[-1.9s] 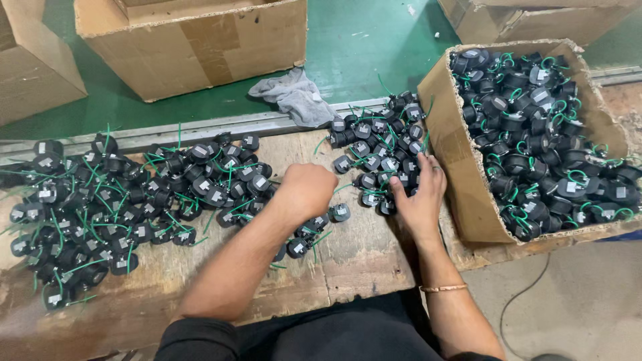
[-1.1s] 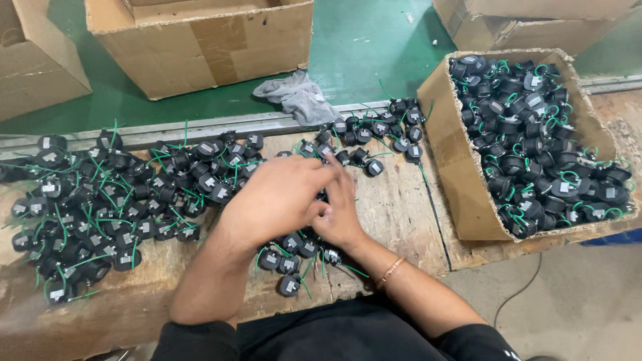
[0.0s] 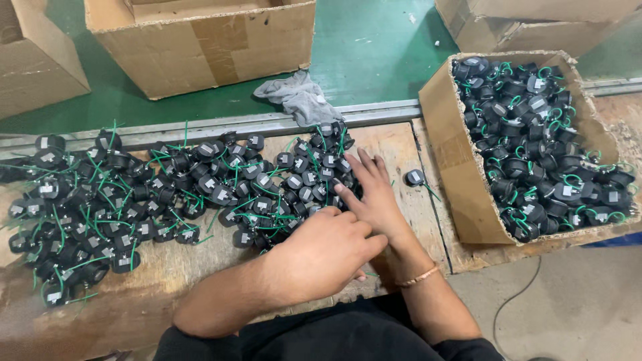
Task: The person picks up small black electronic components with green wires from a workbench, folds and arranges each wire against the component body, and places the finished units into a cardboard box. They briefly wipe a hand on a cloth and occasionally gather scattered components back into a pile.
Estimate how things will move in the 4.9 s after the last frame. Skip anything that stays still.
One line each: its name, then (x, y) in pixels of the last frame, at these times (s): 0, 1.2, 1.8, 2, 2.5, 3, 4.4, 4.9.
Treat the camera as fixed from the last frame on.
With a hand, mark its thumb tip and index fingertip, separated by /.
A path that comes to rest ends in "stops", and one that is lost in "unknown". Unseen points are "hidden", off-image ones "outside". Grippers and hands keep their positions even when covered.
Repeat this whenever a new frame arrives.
pile of black components with green wires: (306, 186) (324, 200) (360, 181) (376, 174) (382, 172) stops
pile of black components with green wires: (201, 178) (201, 178) (201, 178) (201, 178) (206, 179) (245, 190) (254, 196) (256, 193)
pile of black components with green wires: (80, 211) (80, 211) (80, 211) (80, 211) (80, 211) (80, 211) (80, 211) (68, 186)
left hand: (359, 282)/(373, 249) (300, 276)/(266, 214) (355, 245)/(341, 175) (380, 231)/(368, 158) (200, 167)/(150, 140) (293, 200)/(268, 153) (242, 213)/(219, 196) (166, 160)/(151, 131)
right hand: (338, 188)/(347, 154) (320, 300)/(309, 263) (360, 250)/(358, 214) (384, 229)/(387, 196) (373, 259)/(371, 250) (297, 291)/(281, 276) (258, 302)/(245, 292) (266, 301)/(246, 290)

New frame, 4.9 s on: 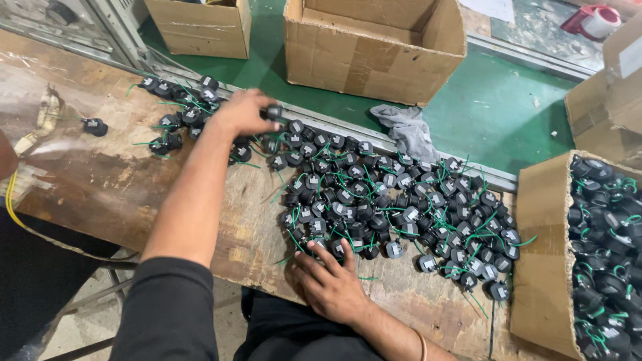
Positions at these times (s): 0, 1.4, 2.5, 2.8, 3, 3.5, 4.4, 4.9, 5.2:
pile of black components with green wires: (206, 120) (198, 138) (236, 180) (238, 186) (247, 175) stops
black component with green wire: hidden hidden hidden hidden hidden (366, 198) (428, 204) (419, 207) (424, 205)
left hand: (277, 133)/(277, 106) (174, 66)/(160, 53) (240, 93)/(231, 69) (251, 146)/(258, 121) (270, 136)/(273, 97) (375, 198)/(374, 190) (419, 186)/(444, 179) (424, 201)/(418, 182) (341, 197)/(344, 174)
right hand: (305, 288)/(295, 269) (308, 289)/(296, 267) (300, 287)/(294, 271) (300, 288)/(292, 273) (300, 287)/(292, 274) (364, 272)/(366, 265) (399, 209)/(414, 191) (400, 204)/(421, 192) (406, 199)/(427, 177)

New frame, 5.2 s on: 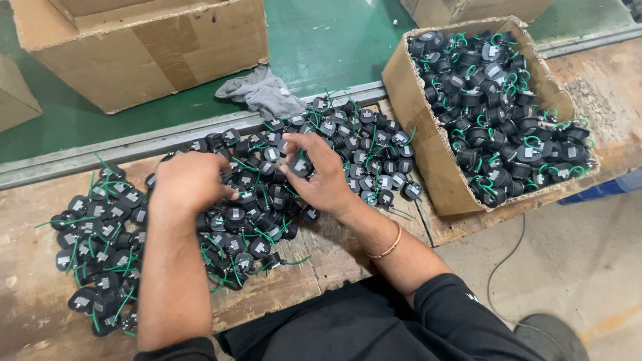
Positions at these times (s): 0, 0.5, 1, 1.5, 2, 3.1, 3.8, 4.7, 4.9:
black component with green wire: (301, 165) (308, 153) (307, 154) hidden hidden hidden hidden hidden hidden
black component with green wire: hidden hidden hidden (283, 185) (289, 171) (295, 178) (299, 172) (409, 128) (523, 89)
left hand: (235, 199)/(225, 174) (228, 167)/(224, 166) (220, 174)/(226, 169) (265, 158)/(279, 151) (273, 151)/(276, 144) (280, 178)/(285, 166) (292, 171)/(287, 162) (280, 187)/(277, 157) (274, 206)/(280, 182)
right hand: (285, 169)/(286, 140) (287, 165)/(291, 129) (288, 163)/(291, 130) (281, 201)/(267, 159) (284, 177)/(282, 143) (279, 191)/(285, 167) (280, 182)/(287, 160) (398, 147)/(420, 103) (505, 102)/(522, 75)

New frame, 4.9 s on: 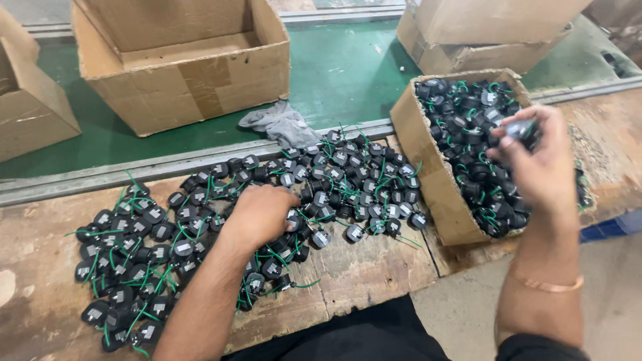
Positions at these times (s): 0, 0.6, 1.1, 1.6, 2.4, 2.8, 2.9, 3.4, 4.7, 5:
black component with green wire: hidden hidden (293, 208) (303, 208) (312, 203) (322, 182) (326, 179) (327, 177) hidden hidden
black component with green wire: hidden hidden hidden hidden hidden hidden hidden (284, 211) (307, 195) (334, 171)
left hand: (287, 228)/(294, 206) (274, 203)/(276, 203) (294, 178)/(300, 169) (296, 200)/(311, 185) (313, 189)/(301, 183) (289, 209)/(284, 192) (291, 215)/(285, 207) (281, 203)/(286, 201) (313, 190)/(309, 174) (278, 191)/(277, 171)
right hand: (504, 141)/(519, 119) (533, 129)/(539, 118) (278, 227)/(274, 197) (299, 221)/(292, 204) (298, 219)/(297, 184) (308, 186)/(311, 156) (313, 181)/(314, 150) (310, 184)/(309, 160) (292, 212)/(298, 195) (317, 179)/(324, 144)

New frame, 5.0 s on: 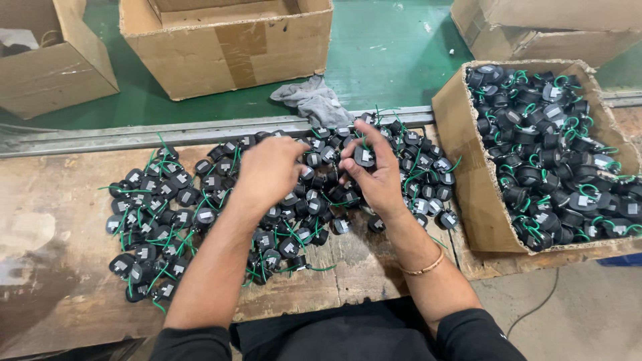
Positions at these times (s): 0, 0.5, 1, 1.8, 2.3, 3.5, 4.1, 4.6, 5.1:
black component with green wire: hidden hidden (338, 180) (350, 178) (458, 195) hidden hidden hidden hidden
black component with green wire: hidden hidden hidden hidden hidden hidden (322, 173) (326, 156) (339, 148)
left hand: (304, 171)/(305, 150) (293, 162)/(292, 160) (332, 160)/(340, 149) (344, 176)/(336, 168) (342, 175)/(334, 156) (314, 209)/(331, 197) (310, 163)/(335, 148) (304, 138)/(288, 110) (318, 158)/(319, 146)
right hand: (345, 163)/(358, 126) (342, 160)/(346, 146) (326, 200)/(326, 168) (331, 182)/(335, 158) (425, 212)/(436, 187) (382, 228)/(373, 196) (353, 186)/(336, 115) (319, 177)/(303, 142) (330, 165)/(336, 133)

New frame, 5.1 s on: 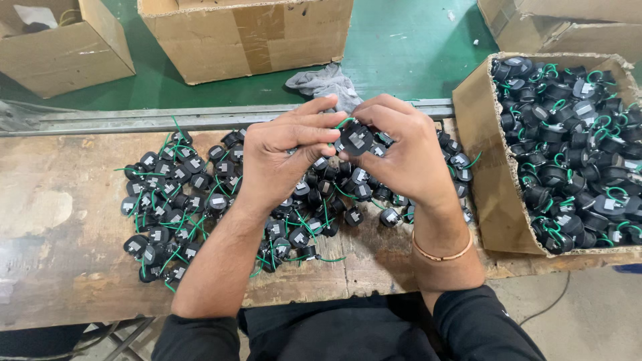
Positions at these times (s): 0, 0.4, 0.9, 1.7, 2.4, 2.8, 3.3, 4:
black component with green wire: (356, 138) (345, 153) (383, 134) hidden hidden hidden hidden hidden
black component with green wire: hidden hidden hidden (313, 141) (332, 154) (371, 130) (385, 131) (353, 163)
black component with green wire: hidden hidden hidden hidden hidden hidden (306, 144) (326, 175)
left hand: (334, 148)/(336, 135) (342, 149)/(320, 143) (309, 123)/(301, 107) (295, 120)/(306, 111) (336, 140)/(318, 137) (325, 151)/(326, 126) (303, 123)/(312, 119) (314, 135)/(323, 131)
right hand: (346, 155)/(354, 122) (326, 160)/(346, 139) (354, 141)/(379, 116) (334, 176)/(330, 111) (330, 164)/(328, 140) (353, 144)/(356, 108) (358, 148)/(349, 118) (334, 200)/(326, 159)

